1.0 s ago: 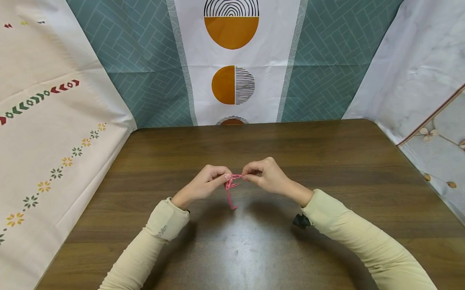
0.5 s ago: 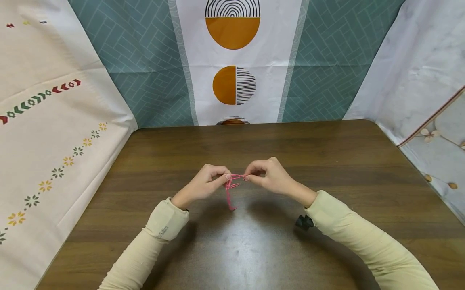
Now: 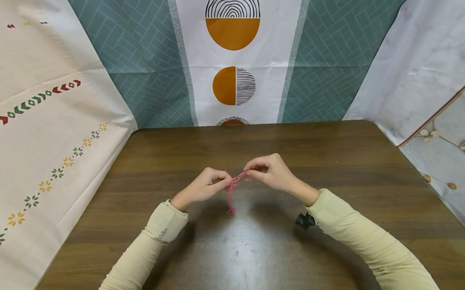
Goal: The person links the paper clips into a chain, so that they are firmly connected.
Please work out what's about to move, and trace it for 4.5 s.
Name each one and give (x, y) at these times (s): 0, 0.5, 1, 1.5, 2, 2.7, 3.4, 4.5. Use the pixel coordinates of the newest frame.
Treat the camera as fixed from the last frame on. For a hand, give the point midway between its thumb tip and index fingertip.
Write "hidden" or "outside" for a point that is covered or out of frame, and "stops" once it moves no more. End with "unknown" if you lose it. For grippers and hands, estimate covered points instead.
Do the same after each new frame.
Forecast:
pink paper clip: (240, 175) (239, 174) (236, 173) (232, 172) (231, 173) (229, 174) (232, 175) (236, 175)
right hand: (243, 173) (240, 173) (238, 173) (250, 163) (253, 160) (252, 163) (253, 165) (253, 171)

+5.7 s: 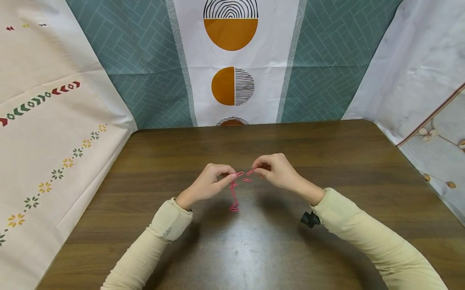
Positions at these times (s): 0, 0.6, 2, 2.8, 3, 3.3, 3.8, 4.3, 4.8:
pink paper clip: (250, 172) (246, 171) (244, 173) (246, 171) (244, 170) (243, 170) (241, 170) (237, 173) (233, 173)

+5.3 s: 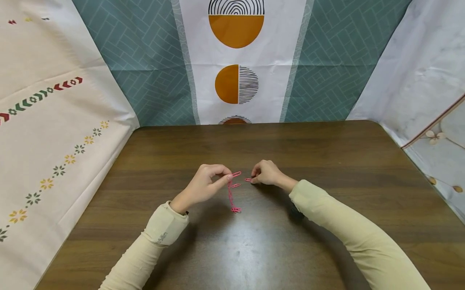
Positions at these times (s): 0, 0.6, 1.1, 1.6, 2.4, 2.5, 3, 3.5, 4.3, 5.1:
pink paper clip chain: (231, 195) (231, 195) (232, 195) (234, 195) (238, 195) (239, 195) (239, 195) (239, 195) (236, 195) (244, 193)
pink paper clip: (248, 180) (249, 181) (252, 177) (255, 173) (256, 172) (255, 172) (251, 173) (251, 173) (252, 173) (248, 170)
left hand: (229, 180) (230, 180) (232, 180) (234, 179) (238, 179) (238, 179) (240, 178) (240, 178) (236, 179) (241, 177)
right hand: (250, 180) (250, 182) (253, 179) (255, 172) (257, 171) (257, 171) (253, 172) (253, 174) (255, 174) (250, 171)

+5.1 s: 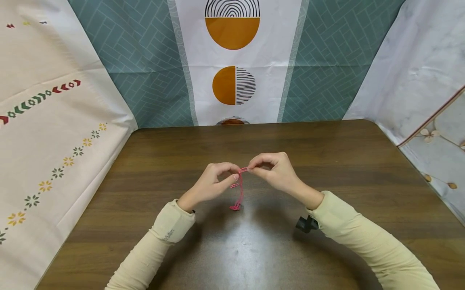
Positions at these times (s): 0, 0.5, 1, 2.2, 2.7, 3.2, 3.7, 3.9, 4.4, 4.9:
pink paper clip chain: (241, 192) (238, 192) (228, 193) (220, 189) (221, 189) (222, 189) (227, 190) (229, 190) (230, 192) (236, 192)
pink paper clip: (244, 169) (243, 169) (234, 170) (225, 161) (226, 163) (228, 163) (234, 169) (236, 169) (240, 171) hidden
pink paper clip: (234, 185) (234, 185) (234, 185) (233, 186) (236, 183) (244, 183) (247, 178) (249, 176) (249, 174) (247, 173)
left hand: (238, 177) (237, 175) (226, 175) (218, 165) (219, 167) (222, 169) (227, 173) (229, 174) (233, 175) (236, 175)
right hand: (247, 170) (245, 170) (240, 174) (235, 187) (238, 184) (243, 180) (248, 175) (250, 174) stops

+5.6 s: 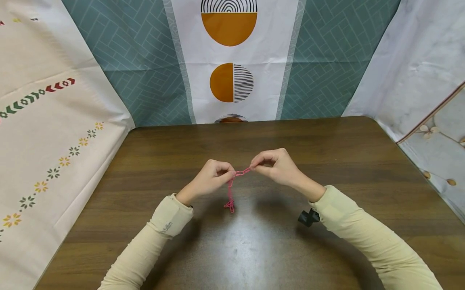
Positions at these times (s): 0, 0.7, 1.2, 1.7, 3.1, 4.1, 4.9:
pink paper clip chain: (230, 192) (238, 188) (232, 186) (223, 187) stops
pink paper clip: (247, 170) (242, 164) (236, 161) (227, 162) (227, 163) (227, 164) (231, 166)
left hand: (231, 178) (239, 168) (231, 168) (223, 167) (223, 169) (223, 170) (227, 172)
right hand: (250, 169) (243, 163) (238, 160) (228, 161) (223, 168) (227, 170) (237, 170)

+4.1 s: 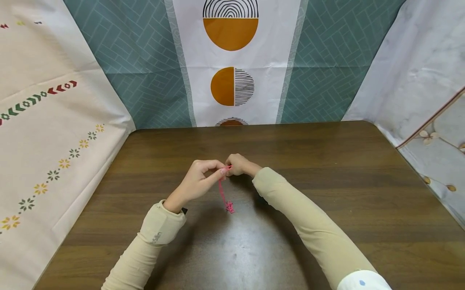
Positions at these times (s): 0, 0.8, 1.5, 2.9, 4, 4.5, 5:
pink paper clip: hidden (235, 173) (241, 169) (240, 164) stops
left hand: (224, 174) (227, 175) (228, 177) (233, 171) stops
right hand: (227, 173) (237, 173) (243, 169) (243, 165) stops

